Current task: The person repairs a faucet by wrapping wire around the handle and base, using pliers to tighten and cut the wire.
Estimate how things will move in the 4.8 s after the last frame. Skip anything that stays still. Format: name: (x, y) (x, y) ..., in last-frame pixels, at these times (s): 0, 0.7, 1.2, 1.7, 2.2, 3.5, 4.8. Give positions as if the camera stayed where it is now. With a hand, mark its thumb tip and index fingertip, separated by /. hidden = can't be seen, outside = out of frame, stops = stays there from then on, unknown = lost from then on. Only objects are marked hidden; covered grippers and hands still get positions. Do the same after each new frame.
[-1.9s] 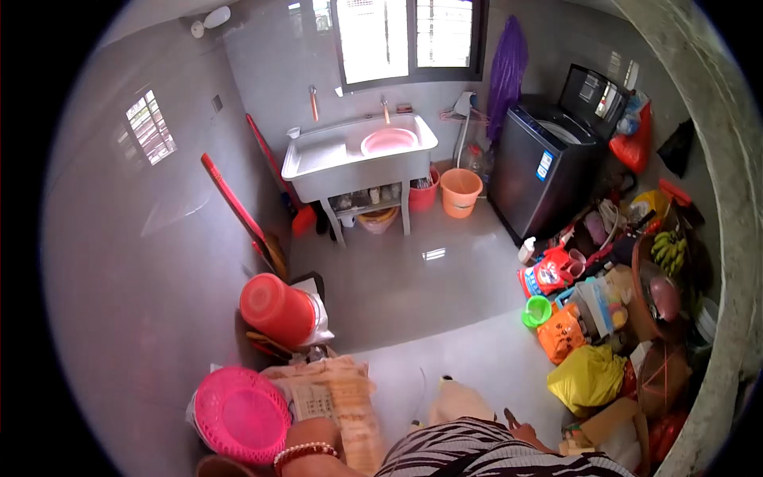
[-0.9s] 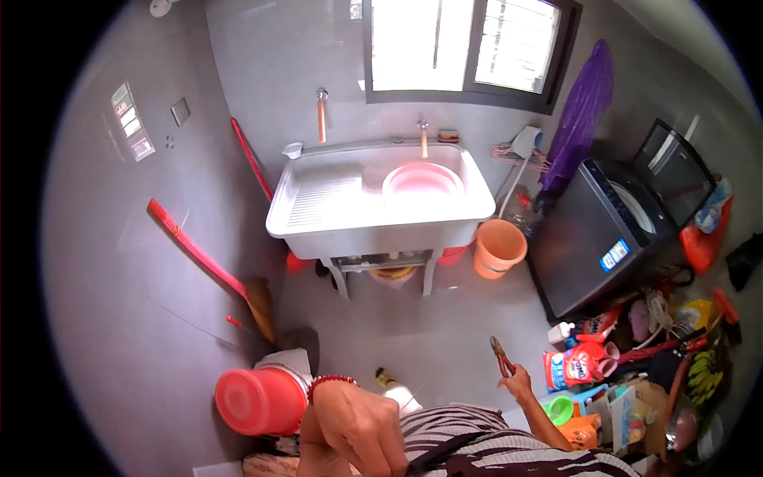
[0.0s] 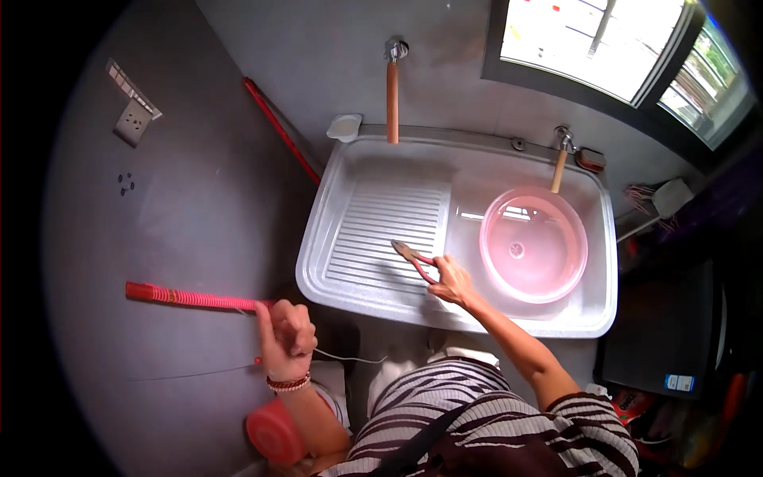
red-handled pliers: (414, 258) (392, 249) stops
thin metal wire: (298, 348) (291, 220) (310, 191) (310, 198) (314, 200) (322, 221) (330, 185)
left hand: (254, 301)/(291, 329) (290, 195)/(311, 218) (316, 170)/(331, 190) (317, 182)/(330, 202) (322, 190)/(334, 207) (330, 210)/(343, 229) (334, 170)/(362, 173)
right hand: (434, 284)/(434, 264) (404, 278)/(409, 251) (399, 281)/(410, 252) (401, 122)/(395, 118) (385, 95)/(400, 105) (385, 82)/(398, 88) (377, 131)/(390, 127)

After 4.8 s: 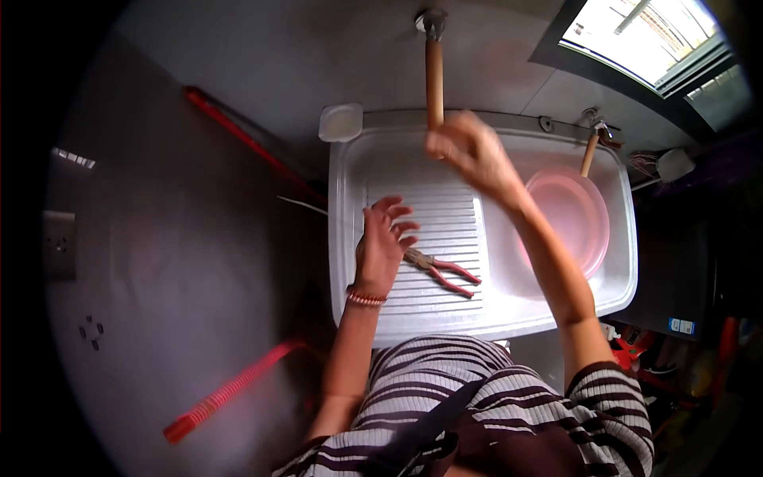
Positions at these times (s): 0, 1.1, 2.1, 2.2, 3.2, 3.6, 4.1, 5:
thin metal wire: (362, 227) (471, 101) (494, 59) (493, 60) (491, 49) (512, 48) (422, 61) (354, 58)
left hand: (365, 207)/(400, 199) (385, 109)/(393, 101) (428, 57)/(425, 52) (429, 58)/(425, 52) (430, 53)/(426, 49) (432, 46)/(429, 50) (440, 61)/(438, 59) (435, 50)/(429, 56)
right hand: (425, 147)/(433, 132) (515, 100)/(511, 97) (453, 52)/(450, 53) (453, 52)/(451, 53) (508, 46)/(501, 50) (494, 50)/(502, 60) (407, 58)/(434, 73) (347, 60)/(356, 65)

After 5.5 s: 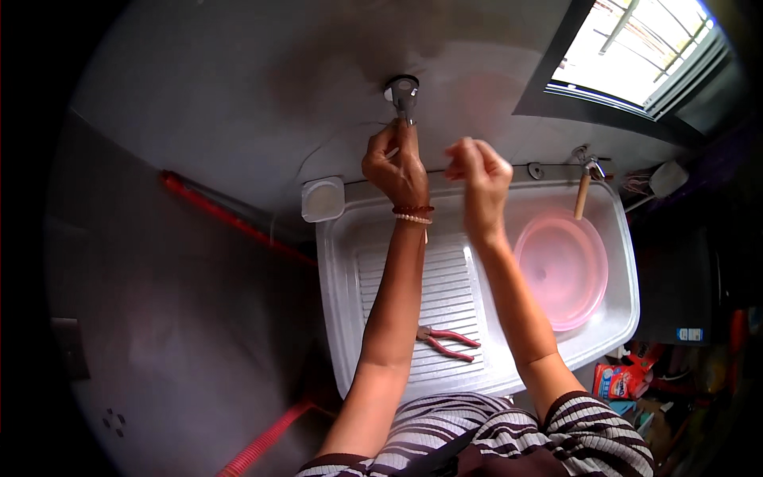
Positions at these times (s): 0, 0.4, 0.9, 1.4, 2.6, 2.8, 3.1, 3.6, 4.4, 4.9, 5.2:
thin metal wire: (322, 144) (317, 149) (349, 150) (397, 136) (397, 129) (399, 132) (412, 127) (436, 121) (425, 189) (401, 165) (392, 160)
left hand: (402, 124)/(402, 126) (396, 127)/(402, 130) (396, 130)/(402, 135) (392, 130)/(388, 144) (373, 129)/(378, 129) (368, 126)/(374, 129) (368, 123)/(376, 128) (382, 133)/(388, 127) (416, 147)/(405, 124) stops
right hand: (450, 144)/(440, 151) (382, 118)/(350, 116) (373, 119)/(355, 138) (381, 139)/(372, 141) (380, 136)/(369, 139) (394, 134)/(381, 137) (408, 129)/(398, 133) (432, 117)/(425, 130) (410, 139)/(412, 154) (402, 152)/(398, 157) (384, 157)/(388, 160)

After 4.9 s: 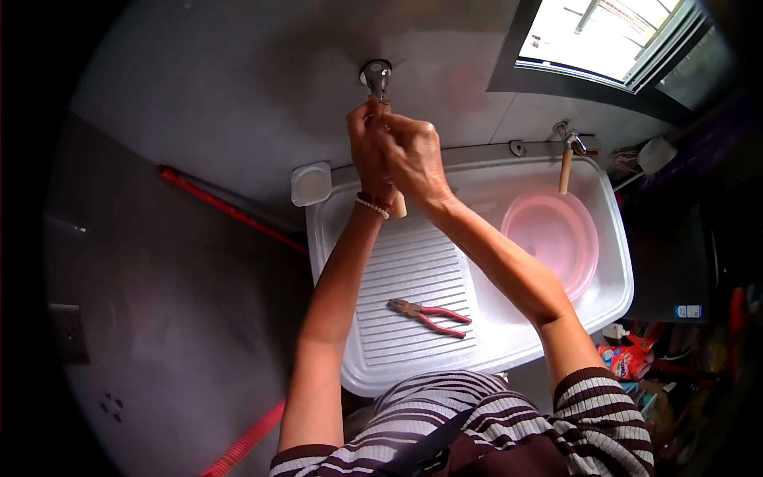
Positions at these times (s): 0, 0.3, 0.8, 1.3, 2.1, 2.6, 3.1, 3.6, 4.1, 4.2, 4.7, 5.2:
red-handled pliers: (423, 314) (423, 314) (423, 314) (422, 314) (476, 217) (433, 156) (422, 141) (412, 132) stops
thin metal wire: (384, 141) (375, 136) (366, 155) (377, 158) (381, 159) (381, 161) stops
left hand: (395, 118)/(381, 105) (398, 120)/(382, 105) (385, 107)/(383, 97) (388, 108)/(383, 96) (389, 108)/(382, 97) (379, 118)/(381, 96) (385, 114)/(380, 97) (384, 121)/(379, 109) (386, 118)/(380, 108) (386, 118)/(380, 107) stops
right hand: (383, 128)/(381, 133) (367, 133)/(371, 136) (422, 185)/(421, 175) (443, 328)/(434, 313) (498, 261)/(490, 268) (476, 183)/(476, 199) (469, 166)/(472, 181) (458, 149)/(463, 166) (447, 155)/(427, 154) (449, 158)/(426, 157) (443, 151)/(431, 174) (438, 166)/(446, 185)

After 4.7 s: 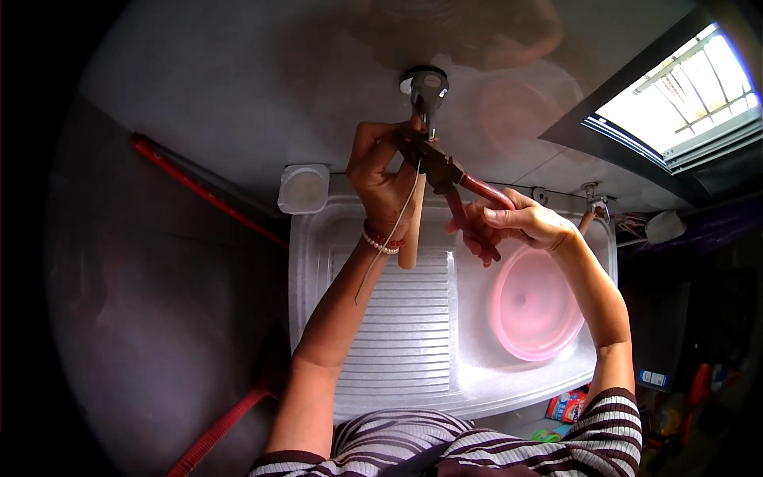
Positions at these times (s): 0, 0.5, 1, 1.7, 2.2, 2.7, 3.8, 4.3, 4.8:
red-handled pliers: (452, 180) (453, 179) (454, 176) (445, 178) (428, 188) (450, 180) (448, 181) (451, 189) (445, 184)
thin metal wire: (404, 211) (408, 208) (407, 217) (383, 211) (363, 206) (396, 219) (402, 222) (399, 209) (376, 212)
left hand: (429, 138)/(423, 123) (430, 140)/(425, 122) (424, 141)/(426, 120) (421, 149)/(415, 136) (374, 151)/(375, 134) (423, 147)/(419, 122) (419, 143)/(420, 122) (423, 147)/(422, 127) (430, 148)/(420, 121)
right hand: (486, 213)/(457, 226) (475, 231)/(473, 247) (468, 222)/(475, 241) (452, 219)/(475, 246) (450, 238)/(451, 244) (467, 231)/(452, 242) (456, 220)/(469, 255) (457, 224)/(443, 261) (447, 213)/(450, 255)

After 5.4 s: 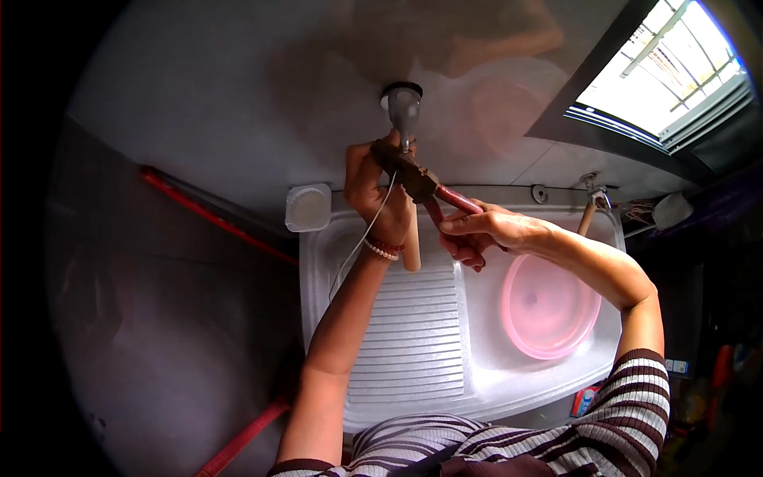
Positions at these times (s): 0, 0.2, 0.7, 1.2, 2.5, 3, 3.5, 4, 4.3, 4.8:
red-handled pliers: (428, 191) (425, 191) (421, 196) (430, 193) (415, 203) (453, 264) (410, 370) (406, 363) (400, 381) (400, 381)
thin metal wire: (368, 229) (363, 227) (370, 218) (369, 216) (380, 208) (390, 213) (386, 201) (393, 200) (404, 197) (470, 140)
left hand: (414, 161)/(402, 150) (414, 167)/(400, 157) (414, 156)/(400, 137) (419, 159)/(405, 150) (413, 158)/(400, 138) (411, 147)/(404, 129) stops
right hand: (441, 224)/(460, 247) (442, 227)/(460, 249) (450, 235)/(417, 242) (447, 224)/(434, 226) (430, 251)/(418, 237) (478, 291)/(451, 271) (420, 377)/(418, 367) (434, 358)/(430, 342) (421, 247)/(434, 203) (470, 135)/(455, 140)

